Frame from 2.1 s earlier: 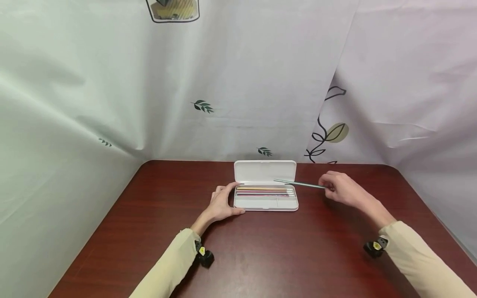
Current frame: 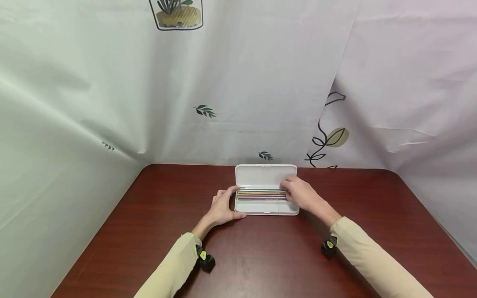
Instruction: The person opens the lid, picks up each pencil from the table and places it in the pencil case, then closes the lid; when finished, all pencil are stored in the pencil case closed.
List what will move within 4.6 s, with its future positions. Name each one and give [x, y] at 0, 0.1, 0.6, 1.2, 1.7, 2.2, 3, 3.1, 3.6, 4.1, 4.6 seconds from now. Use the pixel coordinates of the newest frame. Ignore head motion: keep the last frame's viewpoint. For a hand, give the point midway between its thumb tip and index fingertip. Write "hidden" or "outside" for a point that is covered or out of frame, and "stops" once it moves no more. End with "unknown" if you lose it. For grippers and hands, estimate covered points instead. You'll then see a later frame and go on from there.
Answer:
left hand: [239, 203] [239, 203] [239, 203] [239, 203] [240, 203] [239, 203] [239, 203] [239, 203] [235, 202] [233, 186] [239, 193]
right hand: [284, 194] [283, 194] [284, 191] [298, 179] [293, 166] [286, 166] [288, 176] [288, 178] [289, 184] [289, 187] [290, 194]

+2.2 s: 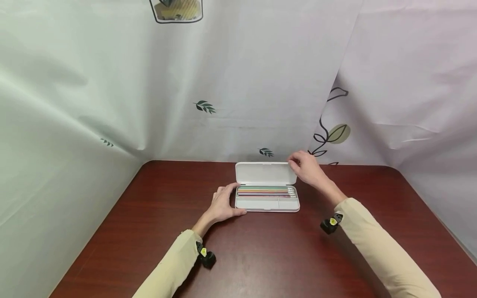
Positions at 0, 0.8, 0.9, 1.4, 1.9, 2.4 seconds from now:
left hand: [240, 199] [239, 200] [239, 200] [236, 199] [234, 183] [239, 190]
right hand: [287, 162] [289, 173] [289, 175] [290, 181] [290, 184] [291, 191]

